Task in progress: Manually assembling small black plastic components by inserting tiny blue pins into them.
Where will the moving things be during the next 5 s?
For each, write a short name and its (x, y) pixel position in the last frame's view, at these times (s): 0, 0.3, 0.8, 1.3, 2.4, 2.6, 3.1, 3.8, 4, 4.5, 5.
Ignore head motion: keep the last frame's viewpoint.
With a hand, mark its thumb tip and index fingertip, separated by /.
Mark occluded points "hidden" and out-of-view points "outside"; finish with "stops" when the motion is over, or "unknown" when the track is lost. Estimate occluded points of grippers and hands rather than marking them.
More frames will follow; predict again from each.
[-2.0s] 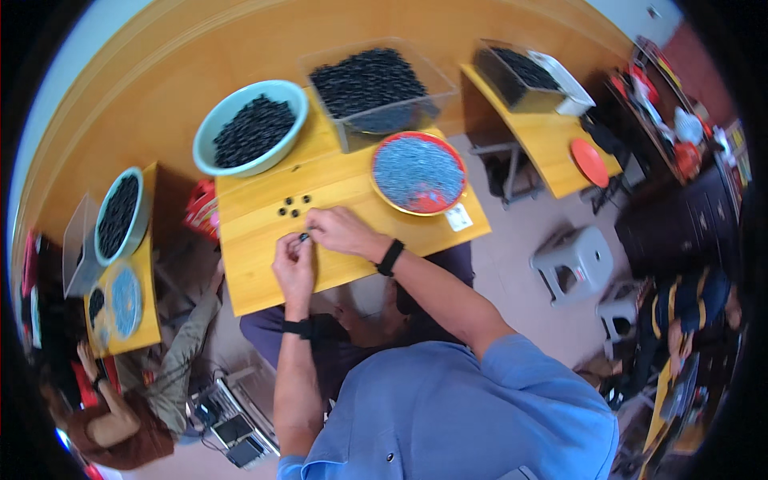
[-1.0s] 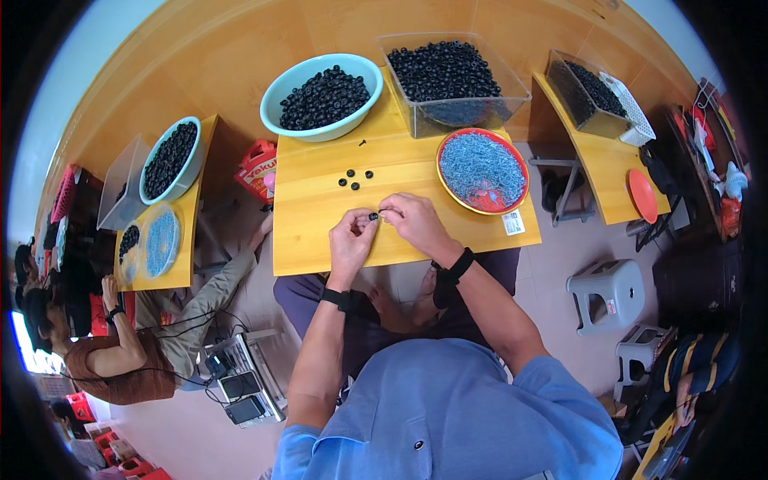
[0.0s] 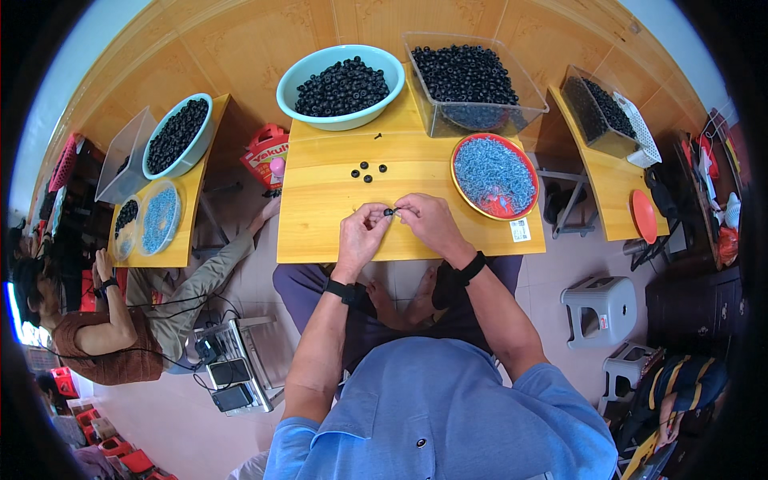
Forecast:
right hand: (400, 211)/(401, 207) (399, 212)/(399, 209) (400, 212)/(395, 210) (396, 212)/(392, 210) (378, 205)/(388, 204) (394, 211)/(400, 210) (390, 212)/(392, 213) (389, 208)/(388, 210) (388, 209)/(387, 211) stops

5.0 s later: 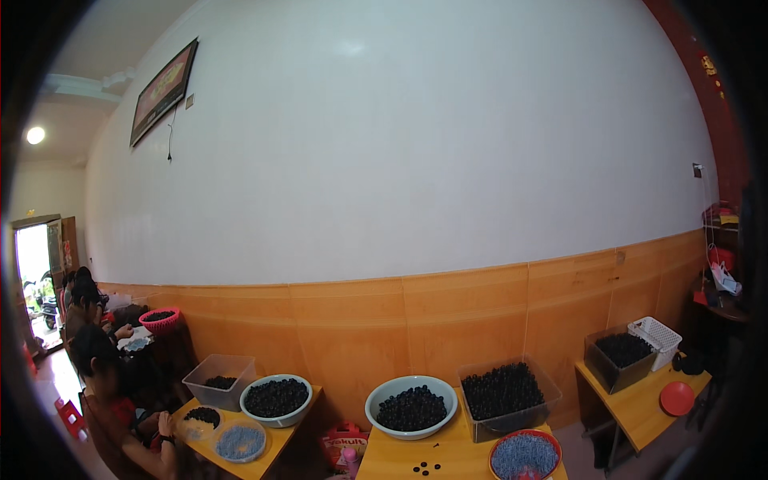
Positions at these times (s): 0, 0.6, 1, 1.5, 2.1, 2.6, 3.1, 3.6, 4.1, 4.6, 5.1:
handful of black plastic rings: hidden hidden hidden hidden hidden hidden (483, 410) (499, 406) (497, 390) (455, 468) (435, 478)
left hand: outside outside outside outside outside outside outside outside outside/(438, 474) outside/(437, 464) outside/(423, 466)
right hand: outside outside (454, 478)/(455, 477) (496, 414)/(497, 406) (503, 417)/(510, 411) (480, 422)/(475, 405) (485, 418)/(480, 407) (495, 399)/(495, 401) (489, 385)/(488, 383) (450, 471)/(452, 465) outside/(426, 474)

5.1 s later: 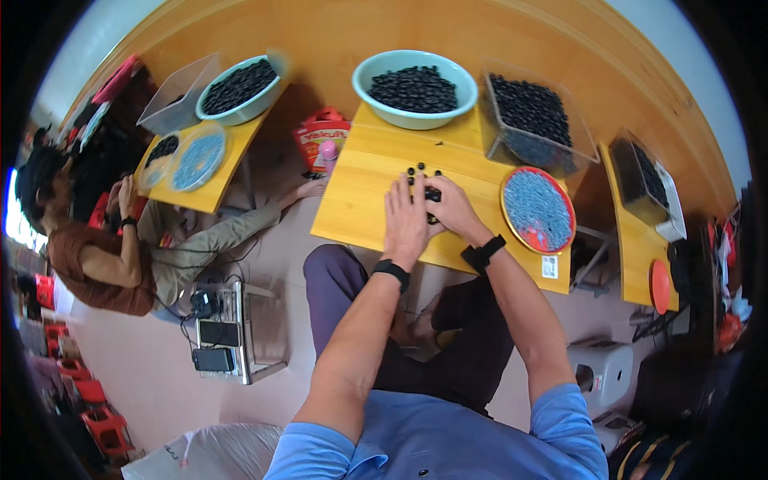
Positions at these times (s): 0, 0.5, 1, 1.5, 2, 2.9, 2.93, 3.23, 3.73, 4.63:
small black plastic ring: hidden hidden (497, 250) (461, 229) (450, 221) (438, 228) stops
left hand: (442, 222)/(420, 173) (439, 214)/(409, 170) (390, 186)/(375, 171) (407, 190)/(397, 174) (412, 200)/(413, 223) (430, 236)/(436, 226) stops
right hand: (421, 200)/(421, 187) (473, 202)/(472, 189) (492, 272)/(508, 254) (461, 233)/(466, 226) (448, 230)/(455, 216) (442, 235)/(443, 232) (441, 235)/(443, 232) (444, 234)/(445, 233) (544, 239)/(540, 236) (476, 234)/(473, 226)

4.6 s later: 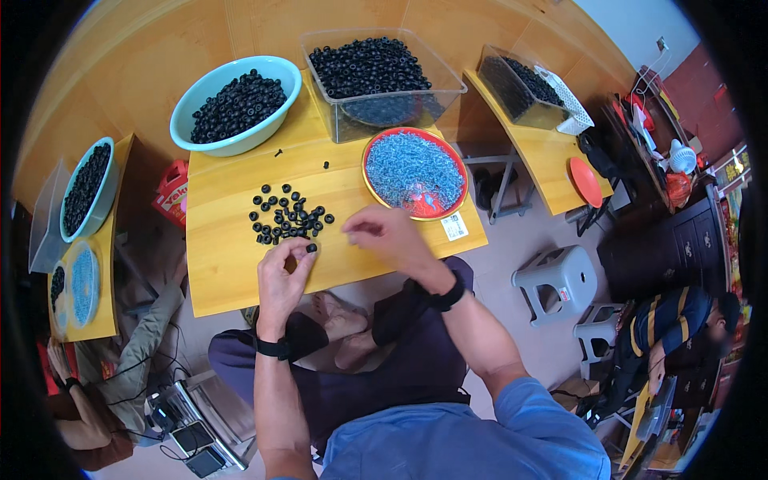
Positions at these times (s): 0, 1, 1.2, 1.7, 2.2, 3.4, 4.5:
tiny blue pin: (349, 236) (312, 245) (318, 245) (317, 245) hidden hidden hidden
right hand: (355, 235)/(348, 227) (317, 243)/(318, 234) (321, 245)/(321, 239) (322, 243)/(321, 241) (318, 247)/(319, 244) (316, 244)/(314, 236) (329, 177)/(326, 177)

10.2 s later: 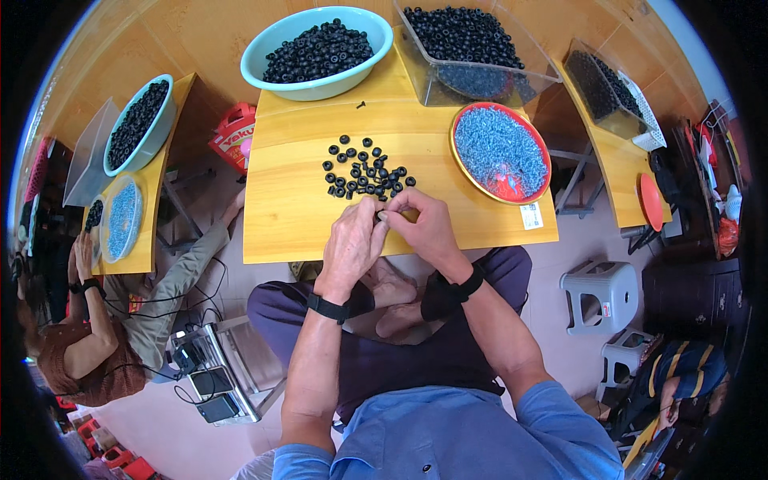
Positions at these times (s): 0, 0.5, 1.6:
right hand: (387, 213)/(391, 212) (390, 212)/(392, 211) (407, 108)/(404, 84)

